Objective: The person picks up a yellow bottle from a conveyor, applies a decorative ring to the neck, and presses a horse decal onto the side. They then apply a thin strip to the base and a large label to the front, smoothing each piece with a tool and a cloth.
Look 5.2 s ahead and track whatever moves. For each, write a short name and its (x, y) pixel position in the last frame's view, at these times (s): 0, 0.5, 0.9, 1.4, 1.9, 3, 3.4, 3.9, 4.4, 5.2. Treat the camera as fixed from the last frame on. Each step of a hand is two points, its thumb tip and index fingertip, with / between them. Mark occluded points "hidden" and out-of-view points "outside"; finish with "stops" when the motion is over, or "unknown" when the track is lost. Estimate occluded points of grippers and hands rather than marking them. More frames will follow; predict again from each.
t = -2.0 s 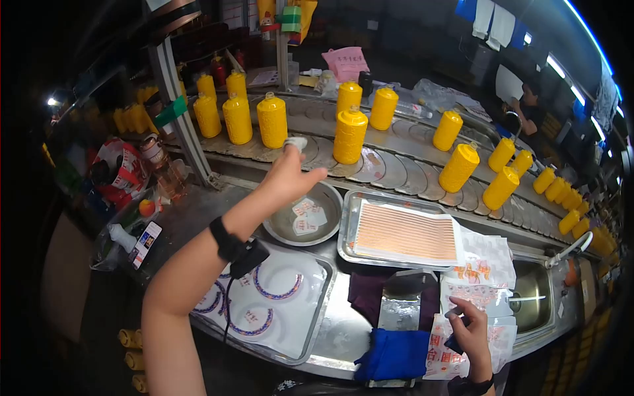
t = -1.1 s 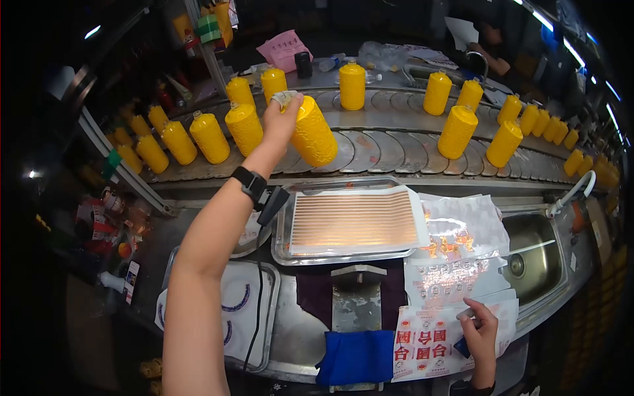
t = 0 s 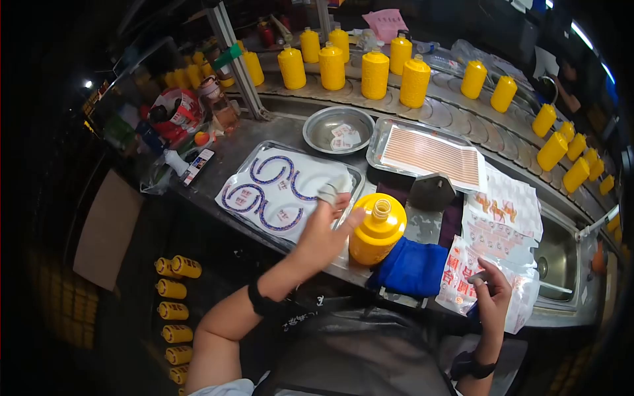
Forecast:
blue patterned ring decal: (303, 196) (303, 196) (311, 197) (310, 197) (318, 176) (382, 251) (379, 239) (379, 238) (374, 245) (368, 242)
small dark blue scraper: (474, 314) (483, 295) (475, 274) (472, 276) (435, 273) (404, 275) hidden hidden hidden hidden
left hand: (360, 213)/(343, 188) (291, 188)/(295, 166) (292, 185)/(298, 163) (293, 180)/(296, 159) (313, 163)/(305, 128) (355, 237)/(332, 194) (351, 229)/(335, 191) (349, 218)/(343, 186) (354, 233)/(333, 192) (348, 210)/(348, 184)
right hand: (475, 282)/(479, 261) (486, 264)/(488, 246) (474, 247)/(474, 231) (471, 248)/(473, 230) (427, 249)/(421, 233) (401, 243)/(404, 226) (395, 237)/(400, 218) (389, 241)/(405, 204) (381, 238)/(393, 200) (375, 238)/(390, 199)

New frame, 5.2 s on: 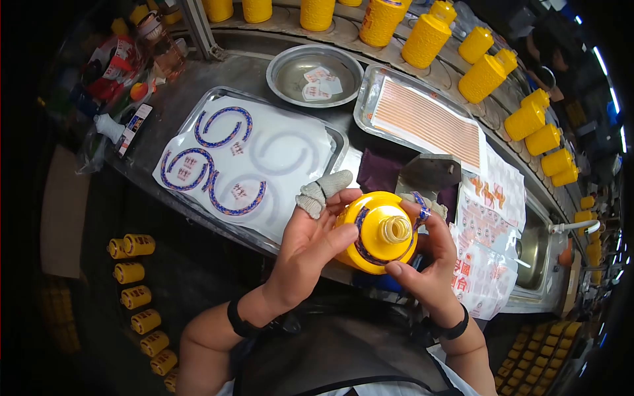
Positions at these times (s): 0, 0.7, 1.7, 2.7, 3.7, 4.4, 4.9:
blue patterned ring decal: (367, 255) (364, 251) (363, 250) (363, 252) (372, 257) (382, 260) (383, 259)
left hand: (351, 229)/(346, 178) (350, 214)/(349, 177) (346, 280)/(325, 206) (335, 240)/(335, 199) (383, 285)/(387, 265) (370, 278)/(401, 194) (376, 265)/(376, 197)
right hand: (383, 264)/(405, 205) (381, 263)/(405, 205) (385, 262)/(405, 205) (381, 262)/(404, 204) (412, 233)/(407, 198) (402, 254)/(409, 215) (401, 246)/(406, 212)

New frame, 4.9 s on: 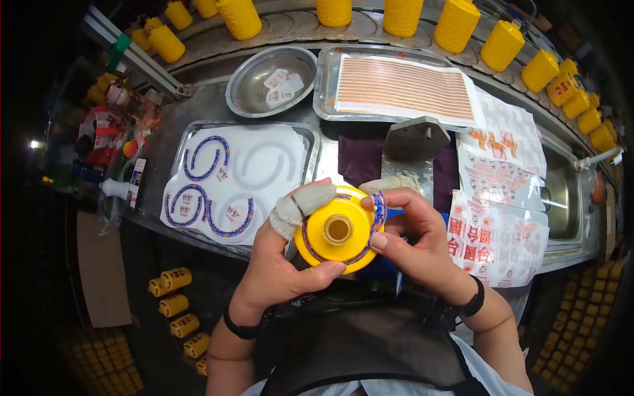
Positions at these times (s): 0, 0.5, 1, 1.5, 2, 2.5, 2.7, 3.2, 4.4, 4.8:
blue patterned ring decal: (347, 260) (342, 261) (345, 261) (365, 231) (364, 220) stops
small dark blue scraper: (399, 281) (399, 279) (400, 278) (408, 276) (402, 248) (400, 248) (400, 247) (402, 272) (400, 271) hidden
left hand: (339, 267)/(325, 196) (336, 285)/(287, 240) (369, 271)/(306, 219) (318, 281)/(333, 180) (332, 265)/(322, 189) (334, 266)/(320, 190) (335, 265)/(321, 191) (336, 266)/(320, 190) (343, 261)/(322, 185) (344, 264)/(321, 189)
right hand: (369, 241)/(369, 202) (370, 238)/(370, 199) (373, 229)/(373, 192) (380, 238)/(382, 201) (366, 253)/(368, 198) (362, 254)/(368, 199) (363, 252)/(367, 199) (368, 241)/(368, 200) (368, 244)/(372, 206) (390, 280)/(367, 267)

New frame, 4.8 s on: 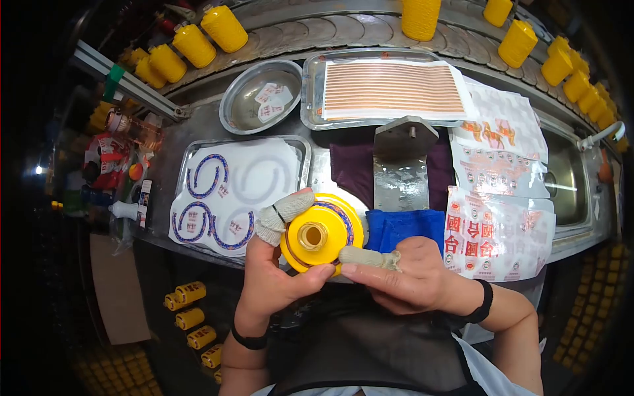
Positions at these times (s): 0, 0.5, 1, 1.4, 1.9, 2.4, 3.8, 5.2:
yellow embossed bottle: (322, 235) (319, 239) (328, 229) (322, 234) (314, 237) (309, 231) (313, 233) (414, 243)
blue patterned ring decal: (348, 226) (343, 253) (345, 250) (323, 254) (306, 245) (298, 232) (293, 229) (407, 176)
left hand: (331, 269)/(305, 199) (333, 282)/(308, 200) (349, 258)/(301, 203) (354, 262)/(298, 206) (331, 277)/(297, 189) (330, 270)/(291, 186) (342, 272)/(304, 227) (439, 247)/(394, 185)
right hand: (381, 282)/(352, 270) (364, 255)/(348, 221) (345, 287)/(300, 276) (373, 277)/(358, 248) (304, 202)/(282, 208) (338, 284)/(296, 275) (354, 278)/(335, 257) (426, 296)/(453, 238)

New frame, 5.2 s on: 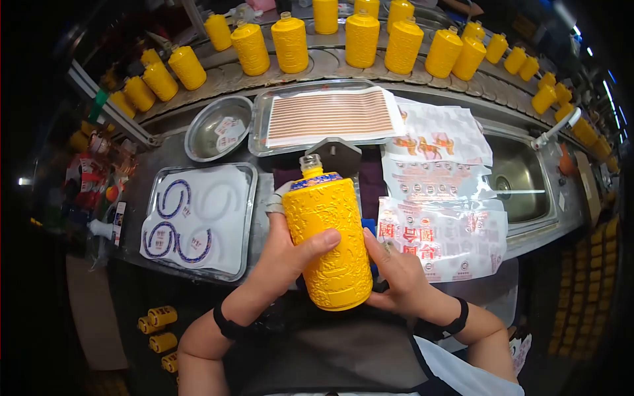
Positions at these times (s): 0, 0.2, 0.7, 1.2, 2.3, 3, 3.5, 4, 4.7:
yellow embossed bottle: (328, 238) (351, 241) (339, 214) (340, 211) (335, 211) (333, 209) (331, 208) (324, 194) (327, 195)
blue patterned ring decal: (316, 182) (345, 188) (337, 166) (336, 166) (331, 171) (331, 170) (330, 165) (322, 151) (325, 152)
horse decal: (444, 145) (444, 145) (444, 145) (438, 146) (438, 128) (431, 116) (430, 118) (331, 199) (335, 204)
small dark blue scraper: hidden hidden hidden (458, 175) (457, 126) (452, 124) (451, 139) hidden hidden
left hand: (338, 232)/(308, 191) (361, 226)/(336, 198) (341, 203)/(322, 177) (343, 224)/(315, 182) (339, 224)/(316, 189) (337, 224)/(314, 187) (325, 220)/(302, 182) (297, 179)/(299, 163) (319, 190)/(302, 165)
right hand: (357, 292)/(365, 232) (371, 294)/(387, 234) (363, 277)/(371, 214) (448, 151)/(447, 142) (438, 111)/(437, 103) (435, 109)/(438, 107) (427, 113)/(440, 116) (340, 190)/(344, 193) (347, 192)/(354, 193)

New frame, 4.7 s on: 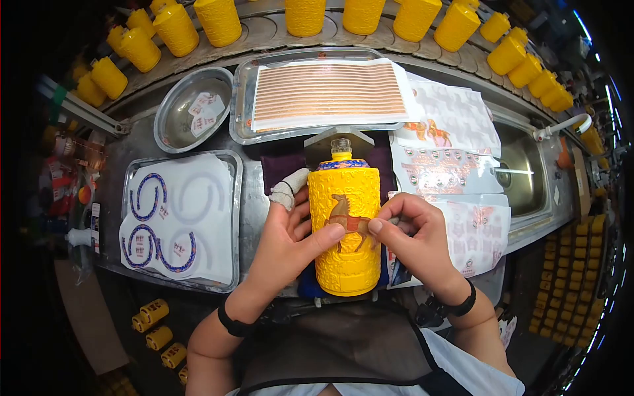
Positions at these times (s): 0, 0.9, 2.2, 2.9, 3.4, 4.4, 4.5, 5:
horse decal: (350, 224) (346, 221) (342, 222) (352, 224) (363, 223) (366, 233) (365, 234) (350, 233)
left hand: (339, 227)/(308, 174) (334, 214)/(308, 172) (333, 218)/(310, 174) (335, 220)/(310, 175) (338, 224)/(314, 177) (334, 219)/(319, 181) stops
right hand: (371, 223)/(378, 222) (358, 220)/(383, 201) (358, 223)/(383, 203) (376, 216)/(386, 202) (365, 221)/(383, 203) (365, 225)/(385, 210) (365, 227)/(386, 211) (356, 228)/(386, 213)

